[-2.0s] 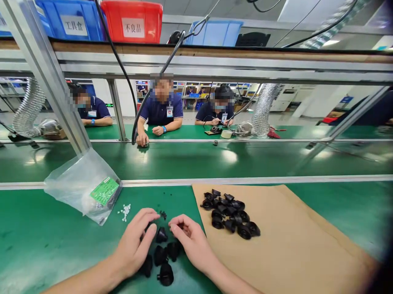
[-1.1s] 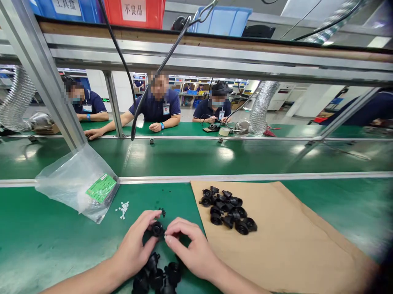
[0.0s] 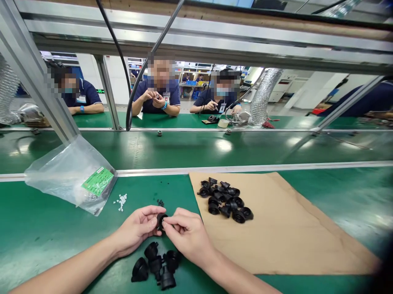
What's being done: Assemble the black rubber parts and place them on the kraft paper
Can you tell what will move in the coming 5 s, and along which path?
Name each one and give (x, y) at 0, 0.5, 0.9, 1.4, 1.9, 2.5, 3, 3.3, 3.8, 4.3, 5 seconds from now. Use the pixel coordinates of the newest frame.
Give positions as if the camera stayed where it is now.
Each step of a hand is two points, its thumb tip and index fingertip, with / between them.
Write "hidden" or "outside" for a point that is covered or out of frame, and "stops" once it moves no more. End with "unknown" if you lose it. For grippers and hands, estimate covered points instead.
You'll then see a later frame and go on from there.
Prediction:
black rubber cup: (161, 221) (161, 220) (159, 215) (160, 218) (159, 219) (202, 197) (206, 199) (206, 199) hidden hidden hidden
left hand: (160, 220)/(165, 211) (160, 219)/(164, 211) (162, 222)/(164, 208) (159, 220)/(162, 218) (157, 222)/(161, 223) (152, 237)/(158, 210) (143, 240)/(155, 209) (153, 225)/(155, 206) (153, 227)/(162, 223) (130, 192)/(124, 196) (167, 215)/(162, 224)
right hand: (166, 221)/(162, 228) (166, 219)/(162, 229) (165, 219)/(163, 217) (164, 220)/(160, 220) (164, 221)/(164, 227) (207, 198)/(204, 200) (186, 207)/(180, 205) (178, 209)/(174, 205) (170, 212)/(163, 205) (172, 214)/(167, 212) (172, 217)/(169, 222)

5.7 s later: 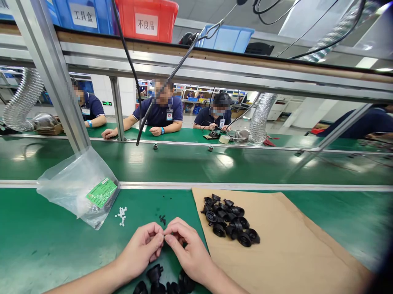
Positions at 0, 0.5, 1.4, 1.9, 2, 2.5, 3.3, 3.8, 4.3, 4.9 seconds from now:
black rubber cup: (155, 274) (155, 274) (160, 253) (159, 235) (160, 235) (162, 239) (164, 235) (163, 231) (162, 234) (172, 227)
left hand: (165, 230)/(160, 243) (164, 227)/(158, 241) (163, 265)/(169, 253) (162, 244)/(164, 222) (163, 245)/(165, 221) (165, 251)/(165, 220) (164, 247)/(165, 220) (161, 234)/(163, 232) (158, 239)/(162, 237) (162, 238)/(166, 228)
right hand: (166, 234)/(164, 239) (168, 240)/(155, 235) (172, 239)/(171, 245) (167, 239)/(164, 243) (167, 240)/(163, 244) (168, 240)/(165, 252) (167, 237)/(166, 235) (167, 237)/(165, 237) (167, 239)/(166, 241) (178, 230)/(175, 229)

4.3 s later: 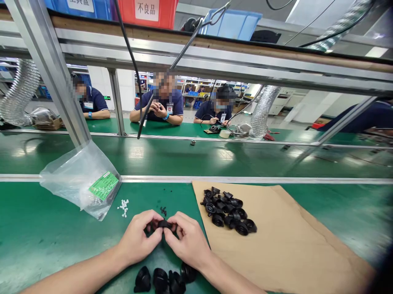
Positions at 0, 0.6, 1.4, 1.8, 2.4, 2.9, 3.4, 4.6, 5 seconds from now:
black rubber cup: (164, 225) (173, 218) hidden hidden hidden hidden hidden hidden hidden
left hand: (159, 228)/(164, 227) (164, 228)/(168, 219) (134, 197)/(140, 201) (122, 196)/(125, 201) (126, 197)/(128, 204) (153, 226)/(156, 235) (169, 226)/(164, 233) (167, 223)/(160, 230) (170, 227)/(165, 236)
right hand: (168, 229)/(168, 230) (179, 220)/(176, 219) (175, 217)/(164, 205) (175, 215)/(166, 207) (182, 206)/(181, 211) (180, 213)/(178, 218) (174, 216)/(173, 222) (169, 228)/(158, 227) (173, 234)/(169, 237)

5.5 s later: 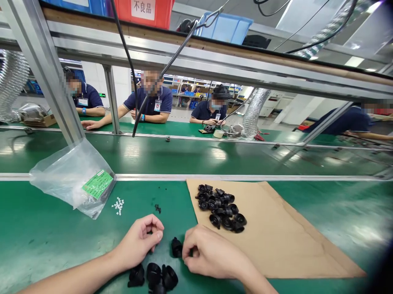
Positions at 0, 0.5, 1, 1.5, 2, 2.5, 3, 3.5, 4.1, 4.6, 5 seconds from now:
black rubber cup: (177, 247) (160, 228) (161, 226) (162, 226) (163, 225) (162, 224) (161, 221) (160, 223) (166, 220) hidden hidden
left hand: (166, 230)/(161, 232) (163, 238)/(169, 224) (162, 232)/(165, 220) (162, 234)/(166, 220) (163, 234)/(164, 217) (163, 236)/(164, 218) (161, 224)/(164, 213) (159, 227)/(163, 223) (160, 227)/(163, 218) (160, 238)/(161, 242) (158, 237)/(162, 241)
right hand: (193, 260)/(185, 268) (166, 238)/(163, 243) (164, 227)/(162, 231) (166, 226)/(162, 236) (167, 226)/(163, 234) (168, 226)/(166, 239) (167, 225)/(163, 225) (164, 226)/(164, 229) (172, 221)/(172, 226) (201, 209)/(193, 198) (169, 214)/(159, 204)

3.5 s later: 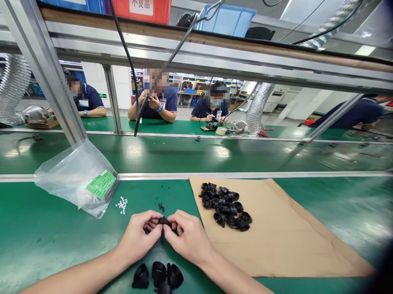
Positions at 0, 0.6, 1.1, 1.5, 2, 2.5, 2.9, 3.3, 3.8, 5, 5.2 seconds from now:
black rubber cup: (175, 275) (175, 275) (175, 275) (175, 275) (175, 275) (175, 275) (175, 275) (175, 275) (175, 275) (172, 235) (169, 220)
left hand: (162, 226)/(167, 222) (164, 227)/(167, 217) (164, 237)/(165, 242) (162, 236)/(166, 240) (123, 196)/(123, 203) (129, 192)/(129, 200) (166, 219)/(162, 230) (165, 217)/(161, 229) (163, 214)/(159, 228) (167, 221)/(163, 224) (170, 227)/(168, 218)
right hand: (168, 226)/(168, 229) (176, 220)/(176, 226) (205, 208)/(197, 197) (172, 213)/(162, 203) (180, 207)/(177, 201) (190, 206)/(187, 212) (174, 214)/(174, 220) (168, 222)/(165, 227) (167, 226)/(160, 226) (179, 253)/(174, 259) (173, 233)/(170, 240)

